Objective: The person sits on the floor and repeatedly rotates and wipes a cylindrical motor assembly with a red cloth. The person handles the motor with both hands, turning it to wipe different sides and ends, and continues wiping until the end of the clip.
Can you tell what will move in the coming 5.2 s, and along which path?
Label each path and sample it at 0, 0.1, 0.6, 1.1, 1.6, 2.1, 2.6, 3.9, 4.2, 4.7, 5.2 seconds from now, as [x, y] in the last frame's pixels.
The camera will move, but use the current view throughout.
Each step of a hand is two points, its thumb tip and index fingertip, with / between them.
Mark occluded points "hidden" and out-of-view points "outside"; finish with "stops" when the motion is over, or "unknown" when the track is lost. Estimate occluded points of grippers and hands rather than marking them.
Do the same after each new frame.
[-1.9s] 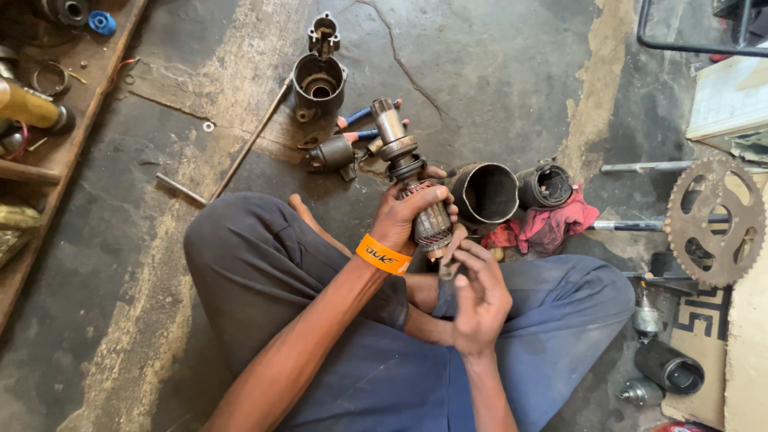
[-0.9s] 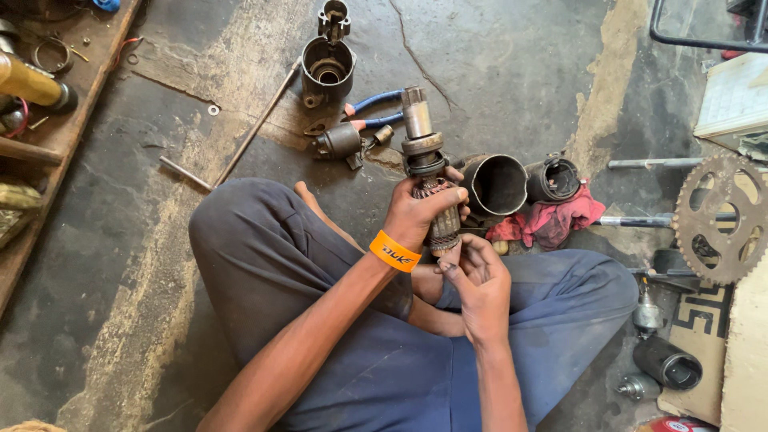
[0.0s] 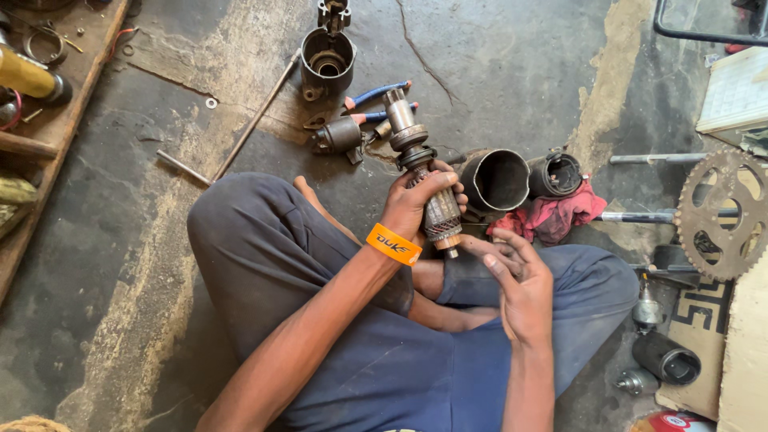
metal starter motor armature: [425, 176] [424, 177] [425, 179] [429, 181] [434, 184] [453, 197] [448, 195] [463, 203] [459, 206] [475, 211] [478, 208]
small brown sandpaper piece: [479, 248] [482, 247] [459, 253] [467, 256] [457, 257] [457, 265] [459, 272] [458, 283] [460, 266] [462, 272] [467, 269]
left hand: [449, 177]/[448, 170] [448, 175]/[447, 170] [449, 176]/[448, 173] [457, 181]/[452, 176] [462, 186]/[456, 179] [483, 205]/[476, 200] [476, 201]/[471, 197] [490, 215]/[486, 214] [490, 213]/[481, 212] [500, 225]/[493, 222] [502, 227]/[487, 221]
right hand: [486, 260]/[493, 237] [492, 259]/[492, 240] [471, 258]/[465, 250] [481, 251]/[464, 235] [462, 257]/[460, 232] [458, 262]/[447, 254] [473, 250]/[443, 260] [461, 272]/[450, 275] [441, 266]/[447, 278] [446, 266]/[450, 278] [447, 263]/[454, 279]

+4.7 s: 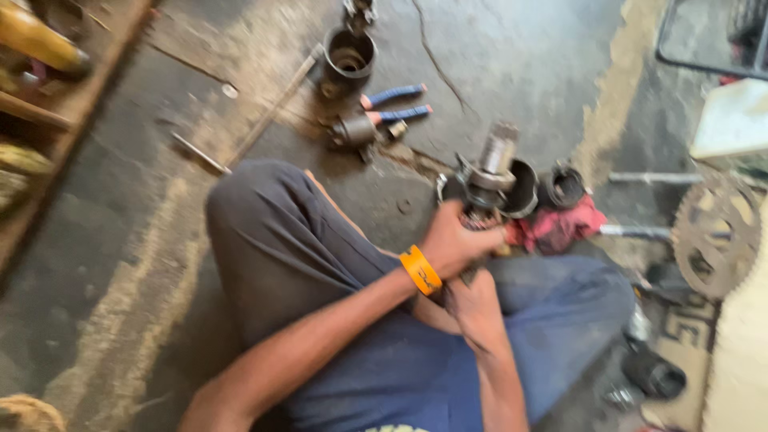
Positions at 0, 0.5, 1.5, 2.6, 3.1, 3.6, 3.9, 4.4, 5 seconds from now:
metal starter motor armature: [482, 217] [485, 215] [457, 203] [443, 196] [444, 197] [442, 196] [443, 199] [452, 196] [452, 202]
small brown sandpaper piece: [466, 277] [471, 274] [447, 261] [445, 269] [442, 268] [440, 264] [442, 267] [440, 257] [444, 257]
left hand: [509, 230]/[501, 228] [510, 232]/[495, 226] [478, 217]/[467, 213] [470, 202]/[463, 199] [471, 203]/[464, 202] [467, 204]/[460, 204] [468, 208]/[458, 210] [480, 206]/[467, 209] [477, 206]/[467, 201]
right hand: [450, 270]/[454, 283] [452, 267]/[458, 284] [427, 254]/[435, 273] [444, 268]/[437, 261] [442, 256]/[432, 254] [445, 257]/[439, 268] [435, 263]/[428, 259] [433, 257]/[428, 257] [435, 255]/[430, 241]

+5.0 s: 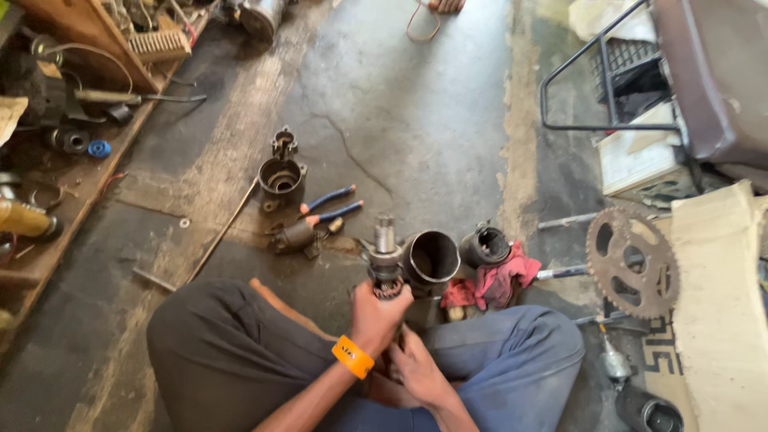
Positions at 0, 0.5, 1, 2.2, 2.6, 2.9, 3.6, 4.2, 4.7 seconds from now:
metal starter motor armature: [388, 287] [382, 289] [391, 291] [404, 296] [401, 299] [396, 307] [382, 292] [379, 292] [350, 283]
small brown sandpaper piece: [396, 341] [398, 341] [400, 345] [407, 360] [405, 383] [404, 403] [391, 353] [391, 363] [413, 349]
left hand: [407, 285]/[398, 283] [406, 288]/[403, 285] [409, 296]/[402, 293] [420, 308]/[416, 300] [417, 310]/[405, 302] [403, 334]/[411, 326] [405, 296]/[401, 296] [395, 291]/[391, 293] [366, 280]/[370, 278]
right hand: [389, 342]/[382, 329] [391, 350]/[386, 343] [387, 355]/[389, 360] [395, 361]/[392, 368] [399, 359]/[398, 362] [424, 394]/[396, 402] [385, 356]/[389, 357] [376, 366]/[374, 357] [415, 355]/[419, 333]

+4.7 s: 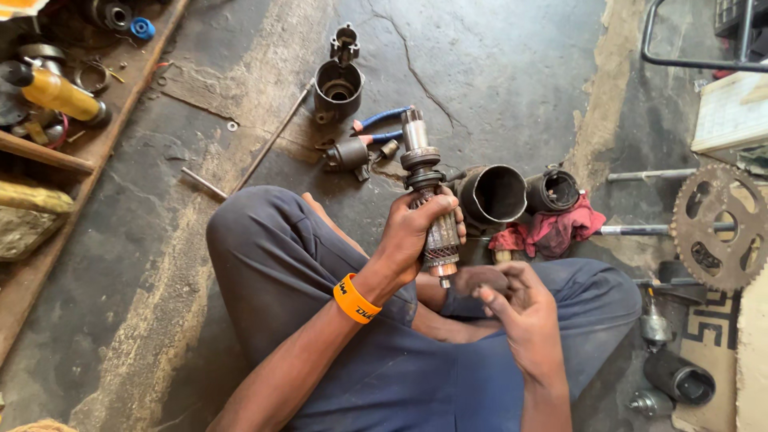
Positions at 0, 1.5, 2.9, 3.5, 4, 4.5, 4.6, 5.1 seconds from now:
metal starter motor armature: [430, 200] [460, 215] [460, 211] [463, 212] [464, 220] [437, 205] stops
small brown sandpaper piece: [479, 281] [459, 301] [444, 284] [446, 299] [458, 305] [471, 299] [488, 287] [487, 281]
left hand: [449, 201]/[452, 199] [480, 232]/[482, 226] [487, 228]/[482, 223] [486, 228]/[486, 228] [488, 232]/[489, 232] [455, 203]/[457, 205] stops
right hand: [481, 287]/[488, 267] [484, 286]/[454, 300] [438, 278]/[431, 287] [455, 289]/[443, 303] [470, 298]/[446, 316] [479, 294]/[461, 295] [501, 287]/[475, 279] [500, 280]/[491, 258]

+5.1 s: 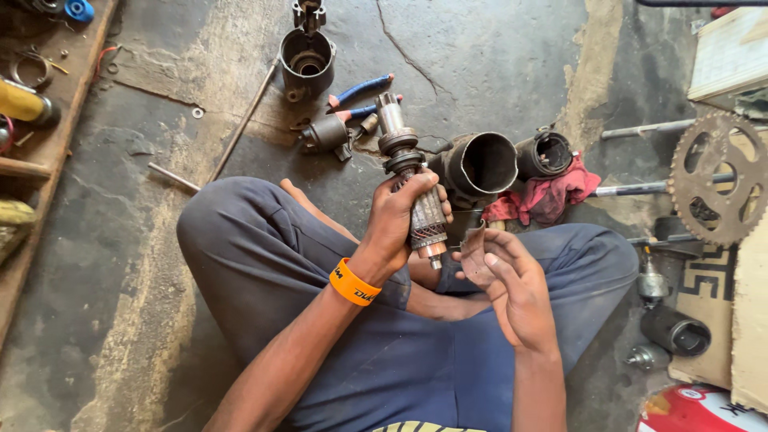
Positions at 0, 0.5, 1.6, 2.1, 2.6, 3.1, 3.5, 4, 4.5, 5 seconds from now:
metal starter motor armature: [413, 182] [402, 180] [412, 186] [427, 193] [437, 209] [448, 222] [465, 227] [482, 230] [461, 217] [431, 198]
small brown sandpaper piece: [475, 258] [478, 259] [427, 257] [431, 269] [427, 266] [428, 281] [434, 303] [441, 307] [450, 313] [472, 293]
left hand: [432, 176]/[434, 179] [419, 171]/[422, 173] [436, 182]/[432, 184] [451, 197]/[449, 200] [462, 220]/[455, 215] [473, 239]/[468, 234] [486, 252]/[490, 249] [506, 260]/[511, 259] [478, 234]/[491, 227] [448, 201]/[454, 199]
right hand: [489, 256]/[478, 233] [484, 251]/[486, 234] [444, 247]/[426, 241] [441, 256]/[417, 267] [411, 271]/[417, 281] [409, 282]/[416, 293] [436, 304]/[429, 309] [426, 266]/[426, 274] [460, 316]/[443, 321] [464, 297]/[468, 267]

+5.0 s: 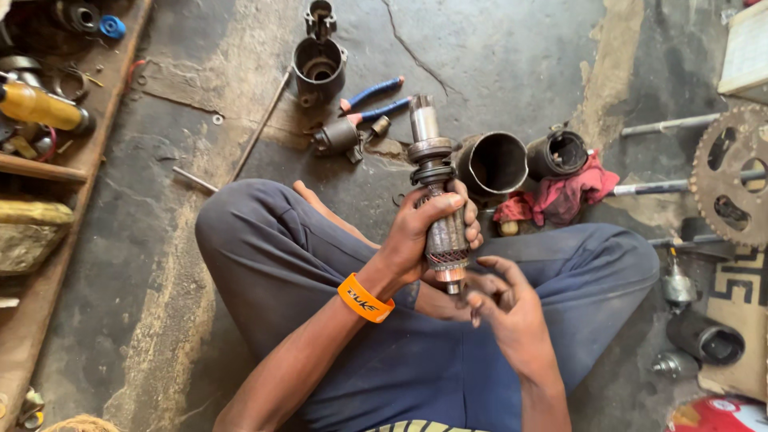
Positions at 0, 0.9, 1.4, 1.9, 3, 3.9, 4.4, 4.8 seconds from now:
metal starter motor armature: [439, 197] [452, 194] [456, 205] [472, 209] [479, 227] [489, 241] [499, 245] [495, 238]
small brown sandpaper piece: [481, 292] [478, 274] [454, 294] [462, 283] [464, 302] [473, 343] [468, 327] hidden
left hand: [456, 200]/[463, 197] [477, 201]/[479, 200] [474, 202]/[482, 204] [495, 224]/[484, 215] [503, 247]/[502, 234] [501, 267]/[513, 258] [519, 275]/[516, 271] [511, 251]/[492, 233]
right hand: [473, 295]/[478, 265] [492, 266]/[439, 272] [483, 282]/[442, 291] [447, 286]/[450, 297] [453, 299]/[449, 307] [486, 336]/[463, 336] [468, 318]/[454, 322] [451, 285]/[444, 303]

